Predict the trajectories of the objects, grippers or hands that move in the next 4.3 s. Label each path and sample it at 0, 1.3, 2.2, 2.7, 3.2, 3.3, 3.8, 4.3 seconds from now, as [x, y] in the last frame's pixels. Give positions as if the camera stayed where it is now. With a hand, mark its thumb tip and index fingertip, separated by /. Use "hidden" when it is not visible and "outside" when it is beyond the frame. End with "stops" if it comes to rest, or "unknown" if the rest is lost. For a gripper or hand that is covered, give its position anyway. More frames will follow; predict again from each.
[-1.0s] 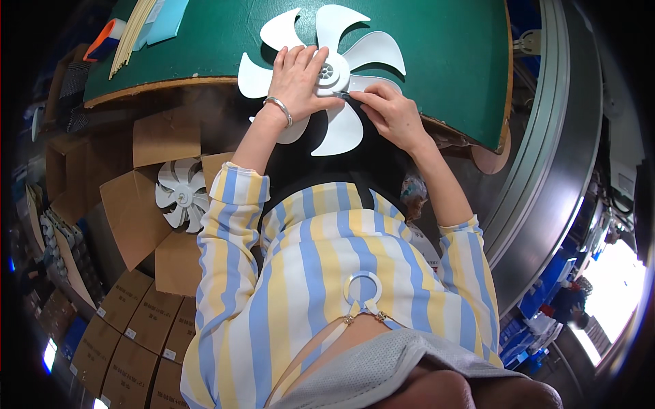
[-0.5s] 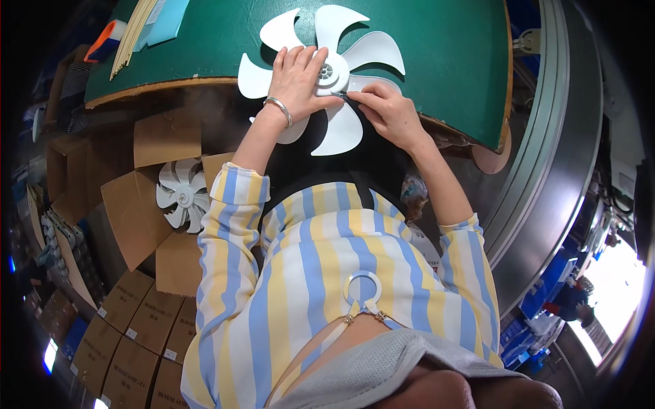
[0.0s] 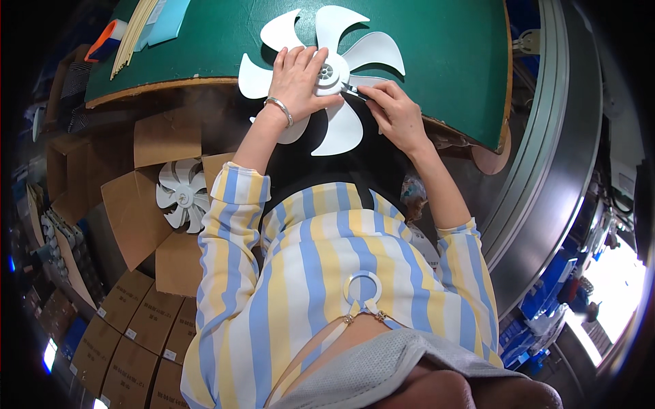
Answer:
small metal trimming knife: [354, 92] [356, 91] [368, 87] [349, 93] [350, 93] [350, 93] [351, 93] [363, 85]
right hand: [370, 103]/[362, 89] [370, 102]/[362, 89] [383, 100]/[375, 86] [365, 105]/[357, 92] [366, 105]/[357, 92] unknown

